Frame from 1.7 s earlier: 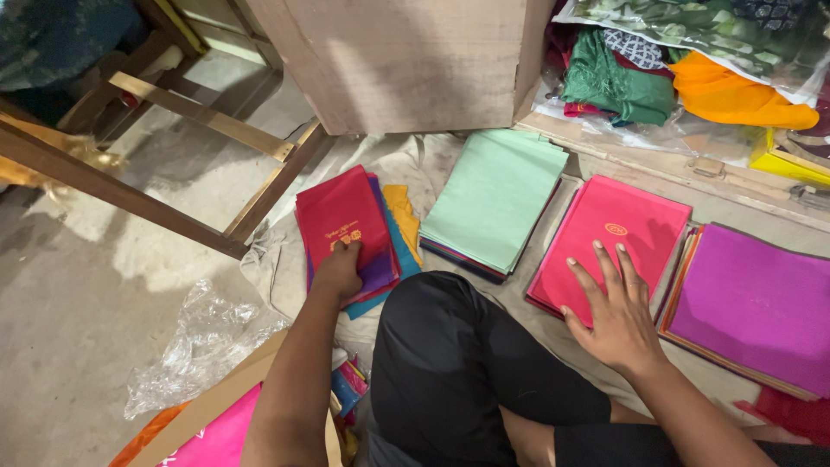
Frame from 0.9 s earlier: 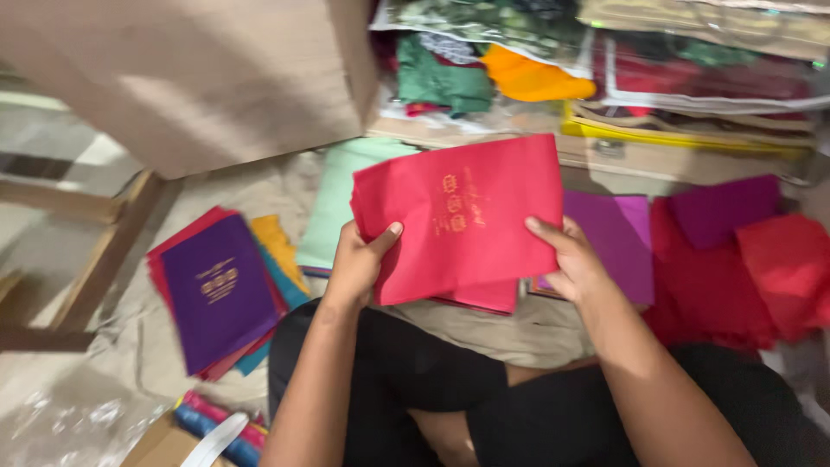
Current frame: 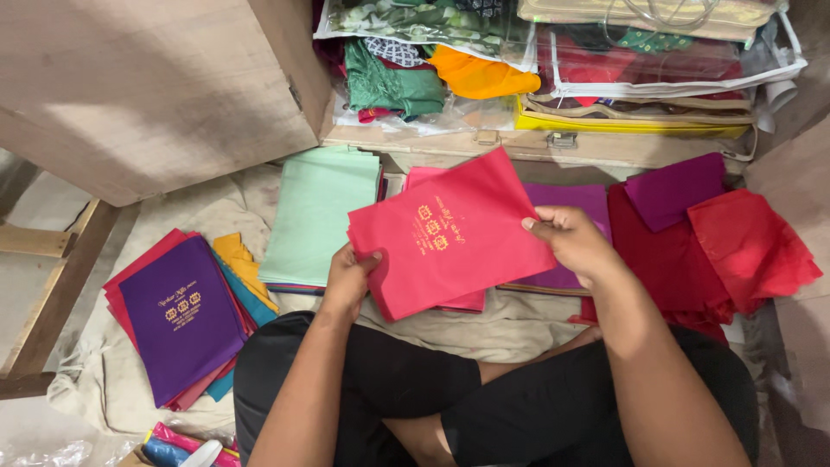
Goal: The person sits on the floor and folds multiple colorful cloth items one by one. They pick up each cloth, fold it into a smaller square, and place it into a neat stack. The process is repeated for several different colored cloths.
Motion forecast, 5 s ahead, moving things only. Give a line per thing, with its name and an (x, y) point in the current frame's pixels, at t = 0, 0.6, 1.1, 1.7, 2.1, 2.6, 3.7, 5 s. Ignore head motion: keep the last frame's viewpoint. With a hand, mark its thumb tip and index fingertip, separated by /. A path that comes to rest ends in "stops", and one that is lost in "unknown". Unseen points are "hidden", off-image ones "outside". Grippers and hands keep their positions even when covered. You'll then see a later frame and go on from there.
left hand: (379, 253)/(383, 240) (397, 245)/(404, 244) (390, 270)/(393, 255) (390, 269)/(391, 258) (392, 265)/(390, 255) (391, 253)/(393, 246) (380, 264)/(378, 241) (211, 356)/(193, 333)
right hand: (526, 223)/(519, 215) (457, 289)/(440, 258) (479, 278)/(486, 275) (481, 278)/(489, 266) (482, 276)/(489, 263) (480, 265)/(488, 254) (420, 284)/(416, 245) (236, 305)/(237, 300)

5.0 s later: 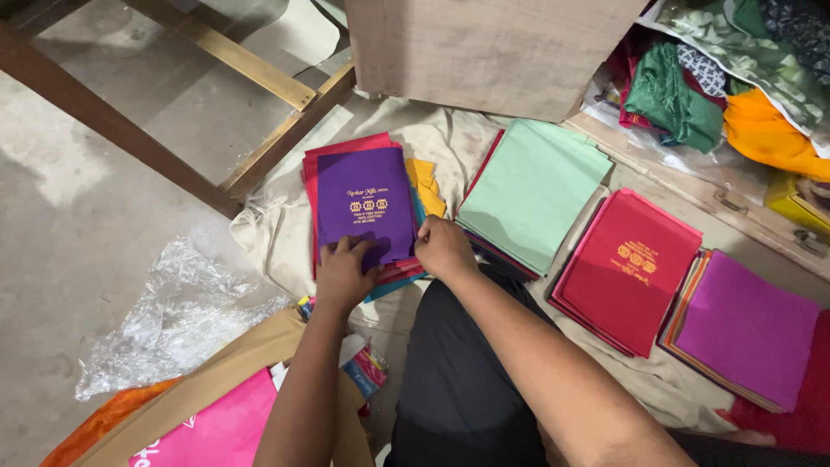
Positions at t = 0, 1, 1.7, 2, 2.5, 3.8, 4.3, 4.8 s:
purple cloth with gold print: (364, 205) (367, 208) (407, 161) (494, 232) (675, 310) (635, 310) (662, 324) (655, 316)
left hand: (381, 271)/(375, 243) (381, 261)/(376, 236) (376, 211)/(393, 184) (480, 226)/(497, 212) (628, 271)/(636, 276) (584, 273)/(594, 282) (596, 341)/(614, 294) (583, 324)/(604, 287)
right hand: (424, 239)/(425, 235) (439, 229)/(437, 228) (424, 227)/(450, 194) (569, 241)/(566, 201) (755, 324)/(740, 308) (633, 345)/(654, 310) (621, 341)/(635, 320) (629, 341)/(631, 329)

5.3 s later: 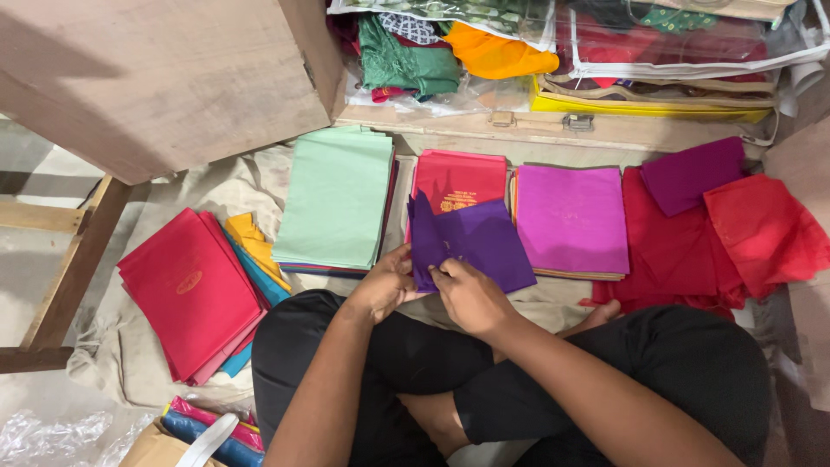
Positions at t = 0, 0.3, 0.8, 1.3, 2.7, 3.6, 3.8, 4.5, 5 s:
purple cloth with gold print: (471, 244) (469, 243) (470, 244) (468, 241) (471, 231) (452, 214) (452, 214) (457, 216) (458, 222)
left hand: (413, 290)/(428, 244) (413, 289)/(424, 243) (408, 289)/(422, 241) (423, 274)/(429, 246) (420, 243)/(435, 247) (421, 222)/(411, 221) (410, 245)/(399, 232) stops
right hand: (440, 287)/(430, 270) (439, 289)/(429, 273) (437, 295)/(429, 273) (439, 291)/(428, 274) (519, 199)/(506, 200) (498, 233)/(505, 228) (489, 252)/(501, 246) (492, 268)/(504, 277) (488, 275)/(495, 280)

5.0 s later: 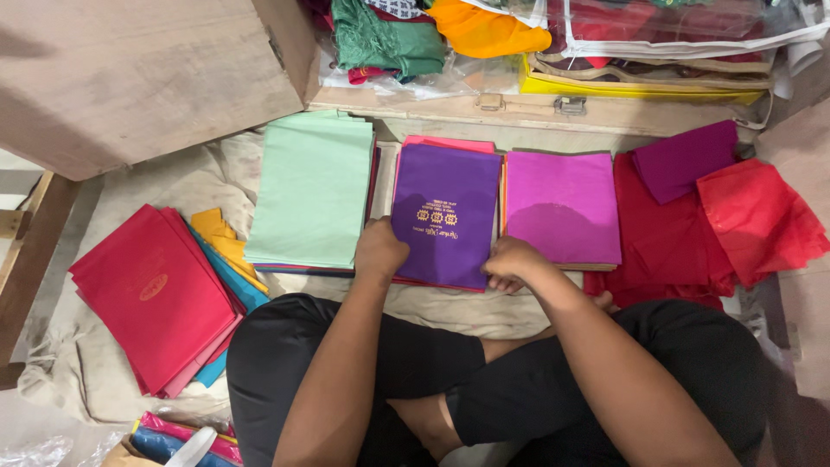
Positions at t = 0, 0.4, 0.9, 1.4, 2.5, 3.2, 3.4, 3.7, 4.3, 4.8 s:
purple cloth with gold print: (445, 215) (444, 217) (443, 215) (442, 211) (445, 211) (449, 195) stops
red cloth bundle with oval gold logo: (153, 297) (153, 297) (153, 297) (153, 297) (153, 297) (153, 297) (146, 292) (141, 289) (145, 288) (123, 248)
left hand: (396, 244)/(390, 226) (398, 250)/(389, 229) (424, 288)/(437, 261) (425, 274)/(439, 266) (408, 259)/(385, 233) (236, 325)/(184, 304) (226, 326)/(192, 299) (205, 327)/(198, 293) (201, 328)/(196, 294) (123, 269)/(119, 243)
right hand: (478, 270)/(485, 276) (466, 281)/(480, 290) (472, 278)/(486, 265) (483, 274)/(493, 254) (471, 260)/(492, 243) (405, 281)/(387, 237) (407, 278)/(391, 234) (418, 268)/(407, 225) (425, 262)/(416, 217) (439, 245)/(437, 206)

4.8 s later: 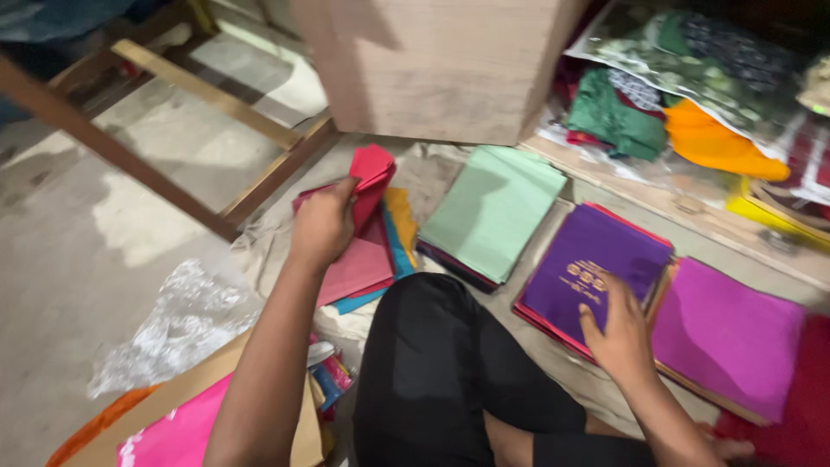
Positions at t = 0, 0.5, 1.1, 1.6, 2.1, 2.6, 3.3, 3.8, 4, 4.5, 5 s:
red cloth bundle with oval gold logo: (364, 185) (528, 157) (509, 199) stops
plain red folded cloth: hidden (547, 160) (540, 206) (601, 251) (599, 268) (624, 278) (627, 277) (626, 280) (700, 265) stops
left hand: (352, 199)/(357, 181) (462, 203)/(459, 185) (476, 259)/(484, 252) (558, 308)/(555, 303) (517, 309)/(506, 314) (517, 295)/(526, 281) (525, 296)/(523, 286) (518, 299)/(518, 293) (528, 280)/(516, 265) (483, 274)/(495, 243) (506, 268)/(505, 244)
right hand: (583, 308)/(599, 273) (605, 304)/(595, 298) (603, 312)/(590, 310) (586, 314)/(578, 311) (603, 322)/(611, 317) (598, 364)/(594, 371) (601, 352)/(604, 375) (610, 369)/(616, 380) (604, 348)/(616, 353) (584, 345)/(594, 353) (581, 342)/(588, 347)

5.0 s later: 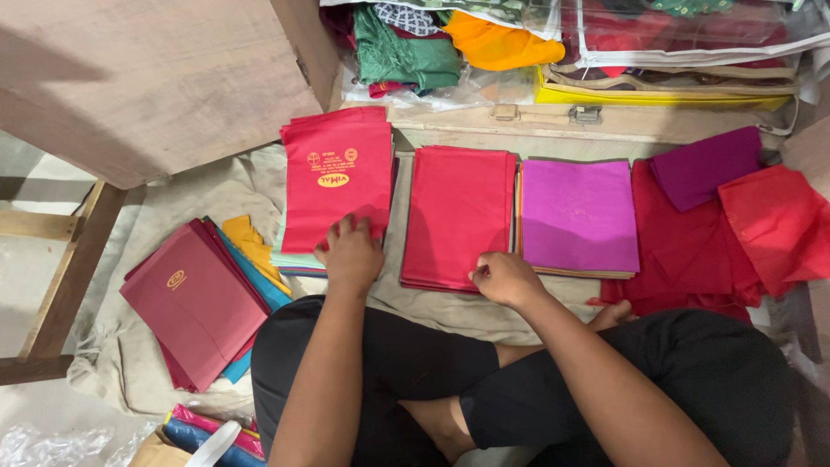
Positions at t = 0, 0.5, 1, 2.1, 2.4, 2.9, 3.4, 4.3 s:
red cloth bundle with oval gold logo: (336, 180) (420, 227) (430, 233) (453, 234) (452, 235) (453, 235) (460, 216) (458, 214)
left hand: (376, 241)/(366, 218) (452, 272)/(449, 245) (391, 256)/(384, 242) (411, 253)/(410, 228) (409, 254)/(398, 221) (410, 252)/(395, 228) (412, 234)/(407, 216) (406, 254)/(400, 239)
right hand: (472, 275)/(481, 275) (482, 252)/(473, 256) (454, 262)/(463, 256) (489, 252)/(504, 251) (492, 252)/(500, 257) (499, 255)/(504, 257) (498, 241)/(505, 239) (499, 249)/(511, 235)

